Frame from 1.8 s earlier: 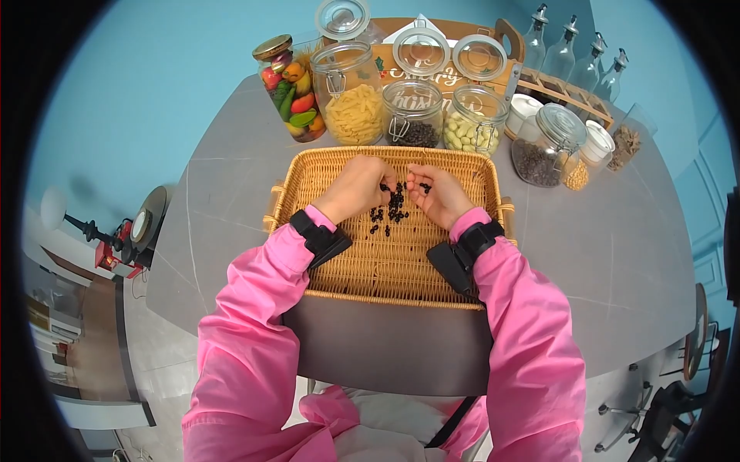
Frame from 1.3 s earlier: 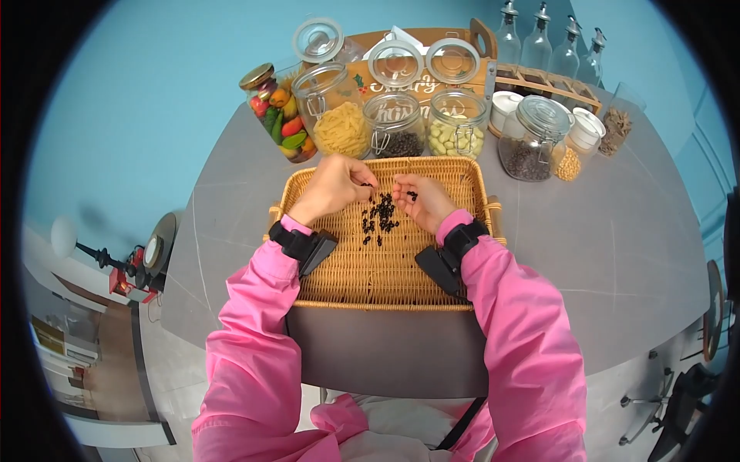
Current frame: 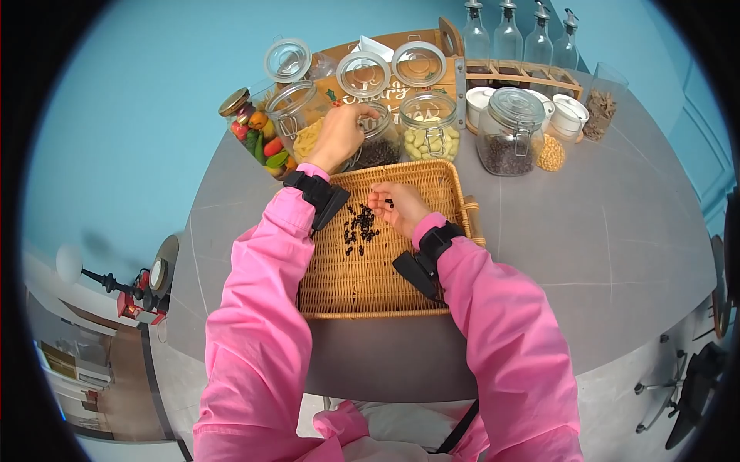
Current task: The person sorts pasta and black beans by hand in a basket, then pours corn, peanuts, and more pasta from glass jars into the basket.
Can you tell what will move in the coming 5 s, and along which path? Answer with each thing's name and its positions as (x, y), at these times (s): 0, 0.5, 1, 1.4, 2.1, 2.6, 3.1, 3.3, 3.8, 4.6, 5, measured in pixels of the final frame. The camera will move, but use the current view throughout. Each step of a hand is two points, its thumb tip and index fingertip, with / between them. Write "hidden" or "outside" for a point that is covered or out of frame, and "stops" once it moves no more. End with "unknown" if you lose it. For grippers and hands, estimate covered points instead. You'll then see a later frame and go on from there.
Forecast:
pinch of black beans: hidden hidden hidden (345, 234) (347, 225) (354, 222) (349, 209) (342, 145) (363, 119) hidden hidden
left hand: (354, 124)/(373, 114) (329, 196)/(340, 194) (338, 222)/(346, 213) (344, 258)/(350, 218) (346, 233)/(349, 220) (348, 229)/(350, 217) (342, 212)/(343, 206) (337, 154)/(339, 149) (354, 121)/(362, 116) (325, 202)/(335, 200) (334, 236)/(339, 221)

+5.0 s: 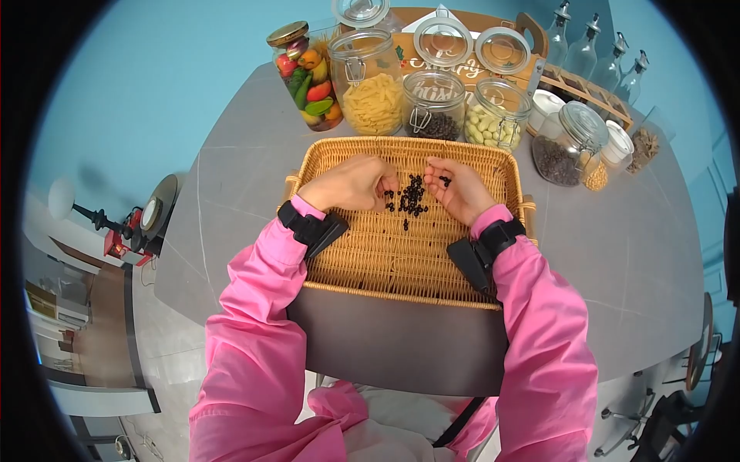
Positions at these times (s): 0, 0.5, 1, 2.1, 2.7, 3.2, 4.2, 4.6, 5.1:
pinch of black beans: (390, 199) (390, 198) (395, 197) (420, 143) (439, 88) hidden hidden hidden hidden
left hand: (380, 204)/(388, 188) (386, 210)/(391, 191) (390, 202)/(395, 191) (410, 153)/(414, 143) (433, 92)/(433, 84) (437, 87)/(445, 82) (381, 200)/(379, 194) (371, 201)/(371, 194) (369, 198)/(371, 193)

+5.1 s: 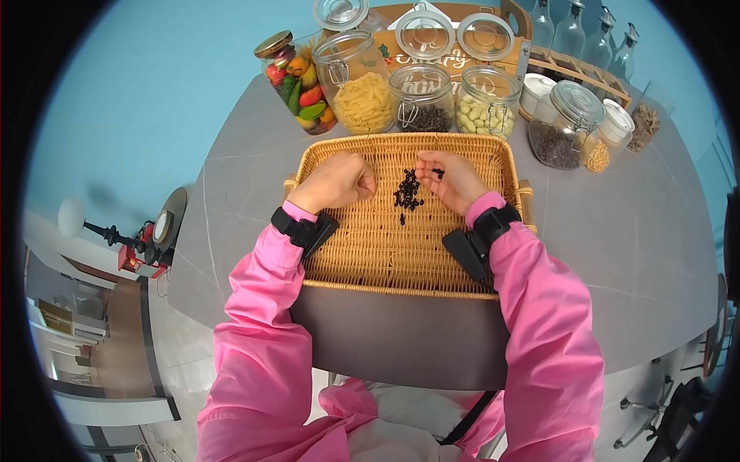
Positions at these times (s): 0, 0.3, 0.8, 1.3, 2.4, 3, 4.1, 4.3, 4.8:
pinch of black beans: hidden hidden hidden hidden (406, 184) (406, 183) (412, 132) (417, 78) hidden
left hand: (365, 196)/(366, 190) (364, 195)/(366, 190) (398, 78)/(400, 77) (410, 81)/(412, 76) (416, 200)/(411, 175) (406, 192)/(408, 180) (404, 136)/(409, 127) (413, 86)/(413, 78) (418, 81)/(432, 77)

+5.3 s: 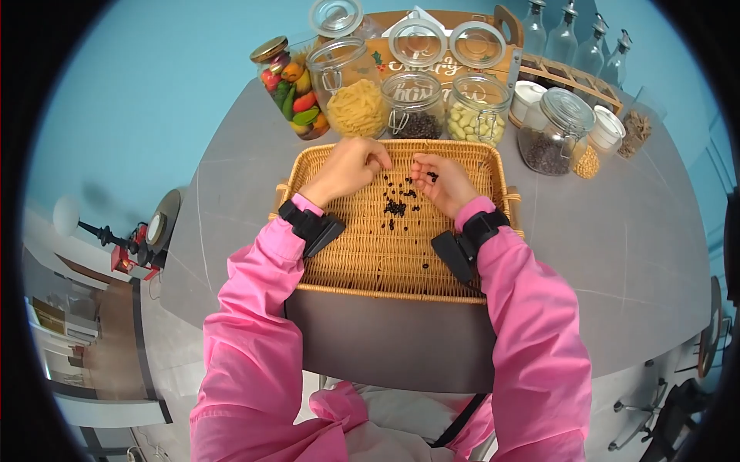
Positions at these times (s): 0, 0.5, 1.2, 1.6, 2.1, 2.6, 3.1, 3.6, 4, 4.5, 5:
single black bean: (425, 266) (424, 266) (425, 251) (399, 90) hidden hidden hidden hidden hidden hidden hidden
left hand: (373, 159)/(384, 157) (418, 271)/(424, 261) (414, 253)/(415, 245) (395, 90)/(392, 88) (368, 141)/(366, 140) (364, 152)/(364, 146) (367, 153)/(363, 148) (366, 152)/(364, 148) (366, 152)/(364, 147) (381, 201)/(381, 172) (385, 214)/(390, 184)
right hand: (420, 155)/(417, 159) (419, 155)/(419, 159) (428, 161)/(416, 156) (429, 160)/(415, 157) (424, 163)/(420, 163) (402, 74)/(398, 84) (396, 91)/(395, 90) (412, 212)/(414, 198) (407, 218)/(403, 204) (412, 210)/(406, 203) (401, 211)/(402, 196)

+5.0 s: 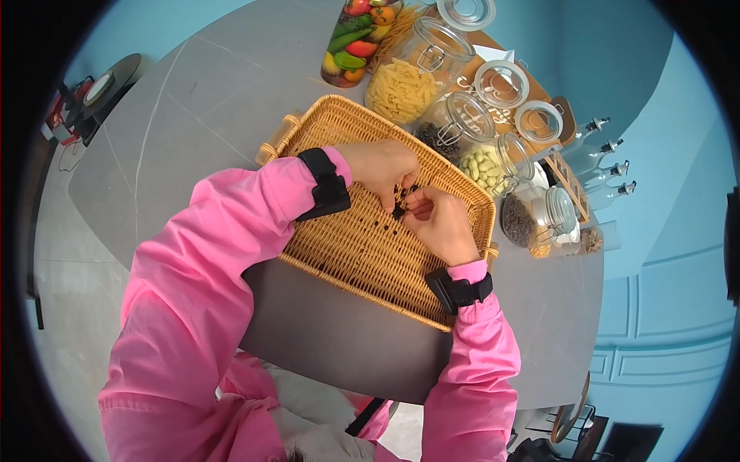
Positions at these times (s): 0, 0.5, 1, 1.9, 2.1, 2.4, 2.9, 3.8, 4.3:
pinch of black beans: (400, 208) (401, 204) (404, 199) (449, 162) (483, 107) (468, 113) hidden hidden hidden
left hand: (385, 210)/(402, 184) (385, 203)/(397, 187) (398, 193)/(394, 187) (399, 196)/(395, 190) (396, 196)/(396, 188) (395, 197)/(396, 189) (395, 196)/(397, 189) stops
right hand: (407, 217)/(412, 204) (399, 215)/(408, 198) (402, 207)/(410, 197) (455, 162)/(451, 151) (483, 114)/(482, 105) (469, 114)/(470, 109) (485, 150)/(483, 141) (411, 209)/(420, 191) (411, 206)/(415, 189)

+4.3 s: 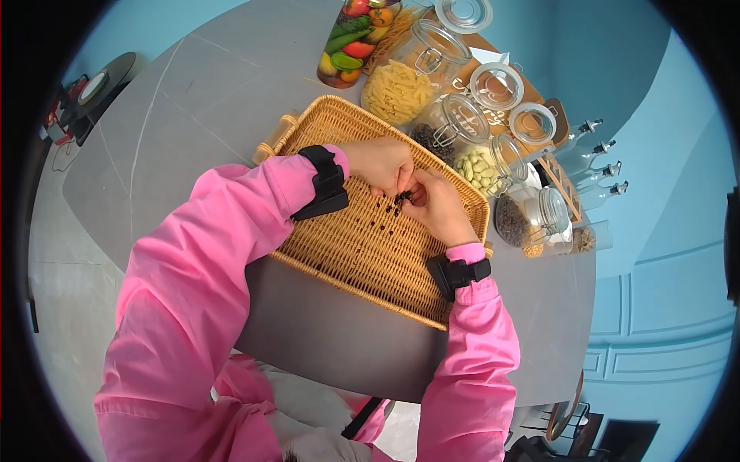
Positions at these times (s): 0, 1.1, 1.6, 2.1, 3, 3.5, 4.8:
pinch of black beans: (404, 198) (401, 199) (404, 197) (402, 196) (462, 114) hidden hidden
right hand: (407, 206)/(411, 189) (397, 209)/(407, 196) (398, 204)/(407, 193) (404, 200)/(408, 194) (466, 117)/(466, 111) (484, 116)/(484, 115) (397, 205)/(405, 196)

